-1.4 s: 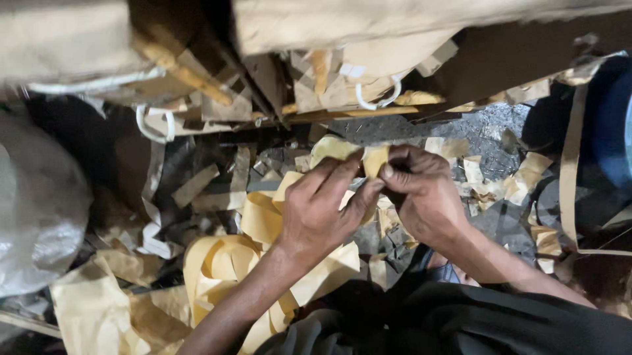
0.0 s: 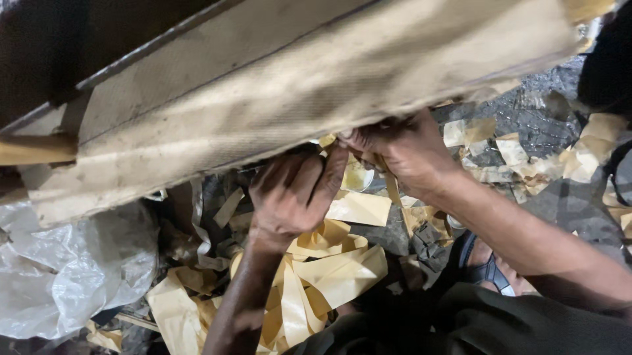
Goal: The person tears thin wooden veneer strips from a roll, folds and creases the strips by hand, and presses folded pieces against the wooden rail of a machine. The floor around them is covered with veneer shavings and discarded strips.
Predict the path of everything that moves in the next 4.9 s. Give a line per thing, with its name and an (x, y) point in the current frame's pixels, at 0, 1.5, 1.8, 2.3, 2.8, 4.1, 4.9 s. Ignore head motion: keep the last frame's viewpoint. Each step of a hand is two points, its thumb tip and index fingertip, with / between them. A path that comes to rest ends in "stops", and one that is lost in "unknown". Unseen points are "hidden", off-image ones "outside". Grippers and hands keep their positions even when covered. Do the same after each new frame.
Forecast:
short tan veneer strip: (389, 179) (301, 112) (307, 105) (327, 95) (340, 108) (348, 139) (326, 161)
left hand: (342, 162)/(341, 143) (332, 131)/(325, 116) (316, 139)/(317, 129) (335, 120)/(329, 109) (373, 120)/(363, 113) (368, 139)/(358, 122) (317, 152)/(334, 145)
right hand: (352, 131)/(350, 124) (343, 99)/(310, 96) (332, 100)/(306, 93) (365, 105)/(336, 90) (337, 112)/(316, 110) (338, 107)/(319, 118) (349, 107)/(328, 119)

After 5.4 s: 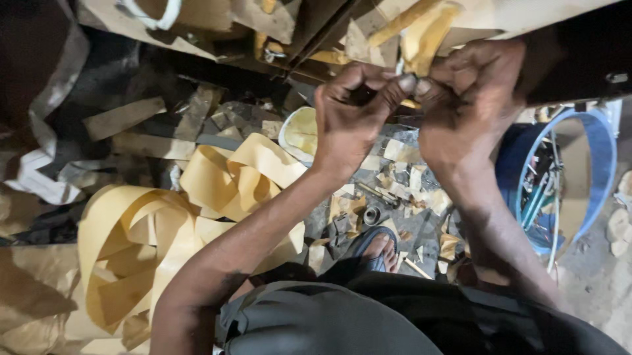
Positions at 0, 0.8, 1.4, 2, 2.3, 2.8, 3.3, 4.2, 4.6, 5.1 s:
short tan veneer strip: (425, 41) (409, 83) (415, 83) (403, 92) (409, 94) (391, 108) (417, 98) (421, 57) (428, 57) (410, 85)
left hand: (404, 87)/(398, 86) (388, 93)/(395, 78) (397, 95)/(397, 87) (409, 103)/(391, 74) (396, 100)/(393, 94) (391, 92)/(397, 91) (386, 92)/(392, 87) (403, 71)/(395, 89) (402, 82)/(402, 79) (399, 87)/(396, 88)
right hand: (437, 72)/(463, 64) (406, 98)/(406, 78) (425, 101)/(415, 81) (430, 98)/(424, 74) (445, 90)/(438, 71) (433, 85)/(421, 81) (419, 72)/(453, 69) (444, 89)/(453, 67) (394, 116)/(423, 71) (404, 110)/(413, 84)

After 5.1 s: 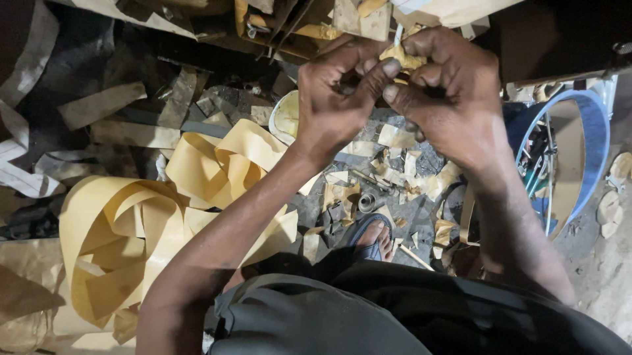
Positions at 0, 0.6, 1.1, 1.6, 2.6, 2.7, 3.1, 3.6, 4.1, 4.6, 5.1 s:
short tan veneer strip: (403, 61) (390, 55) (392, 61) (387, 65) (409, 44) (410, 47) (402, 57) (411, 58) (420, 68) (397, 60) (394, 63)
left hand: (391, 64)/(388, 65) (384, 73)/(365, 86) (369, 59)/(371, 74) (344, 65)/(353, 70) (398, 57)/(384, 73) (391, 61)/(390, 69) (376, 70)/(379, 53) (393, 59)/(383, 55) (396, 64)/(380, 72) (372, 76)/(373, 52) (364, 59)/(380, 59)
right hand: (397, 88)/(406, 60) (404, 59)/(413, 47) (417, 57)/(409, 43) (399, 54)/(409, 52) (407, 89)/(426, 45) (402, 96)/(426, 48) (384, 82)/(396, 59) (412, 81)/(425, 53) (335, 162)/(339, 136) (319, 154)/(318, 126) (402, 115)/(400, 92)

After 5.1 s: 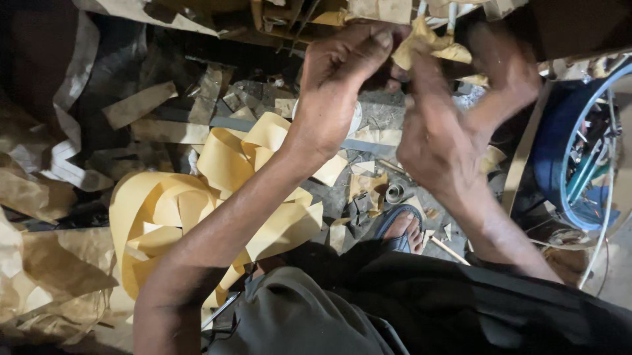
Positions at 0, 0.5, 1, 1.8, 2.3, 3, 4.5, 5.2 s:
folded tan veneer strip: hidden hidden hidden hidden hidden hidden (266, 224) (271, 212)
long curled tan veneer ribbon: (237, 156) (237, 156) (237, 156) (237, 156) (237, 156) (237, 156) (237, 156) (265, 163)
left hand: (385, 42)/(404, 40) (384, 41)/(396, 57) (378, 83)/(403, 58) (374, 73)/(402, 31) (386, 53)/(402, 29) outside (245, 168)/(249, 153) (257, 228)/(241, 184)
right hand: (430, 100)/(427, 75) (417, 34)/(422, 25) (434, 40)/(441, 32) (433, 139)/(449, 133) (426, 173)/(441, 159) (391, 184)/(387, 163) (346, 248)/(338, 207) (307, 219)/(304, 177)

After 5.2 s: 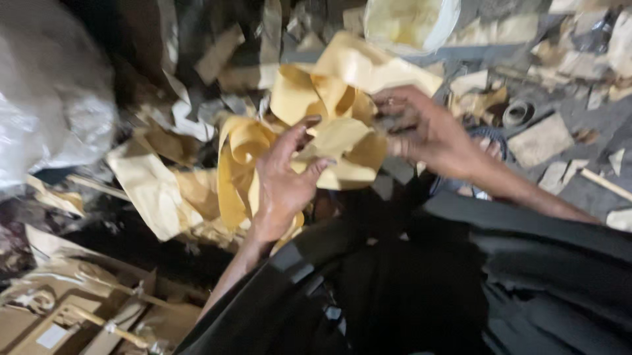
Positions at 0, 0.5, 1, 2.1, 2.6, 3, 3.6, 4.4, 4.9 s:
folded tan veneer strip: (344, 148) (409, 113) (413, 95) (426, 123) (393, 87) (385, 89) (324, 92) (293, 84) (306, 105)
long curled tan veneer ribbon: (321, 97) (323, 97) (310, 101) (263, 109) stops
left hand: (336, 165)/(313, 121) (349, 139)/(336, 138) (300, 145)/(298, 141) (362, 144)/(354, 91) (318, 98)/(318, 89) (292, 86)/(301, 82) (320, 92)/(282, 36) (235, 34)/(241, 58) (311, 61)/(310, 57)
right hand: (388, 152)/(381, 103) (513, 60)/(515, 44) outside (494, 86)/(490, 66) (528, 58)/(532, 34) (513, 75)/(515, 67) (381, 106)/(373, 73) (396, 150)/(387, 133) (405, 61)/(416, 35)

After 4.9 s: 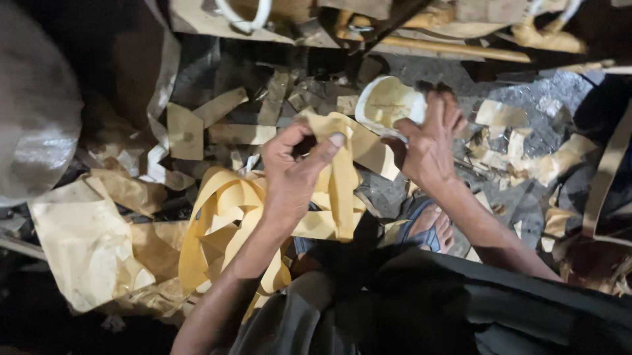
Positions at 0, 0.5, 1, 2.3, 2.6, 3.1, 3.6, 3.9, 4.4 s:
folded tan veneer strip: (341, 173) (339, 188) (367, 139) (463, 128) (327, 147) (317, 161) (295, 151) (347, 65) (342, 49)
left hand: (338, 136)/(334, 133) (353, 148)/(354, 142) (370, 115)/(361, 88) (347, 56)/(334, 20) (320, 53)/(313, 22) (365, 44)/(358, 37) (361, 44)/(344, 35) (338, 46)/(342, 43) (335, 53)/(325, 31)
right hand: (384, 143)/(394, 127) (413, 131)/(371, 120) (373, 135)/(374, 113) (379, 97)/(379, 91) (359, 97)/(361, 96) (351, 93)/(349, 81) (341, 68)/(336, 63) (341, 84)/(347, 53) (343, 82)/(340, 40)

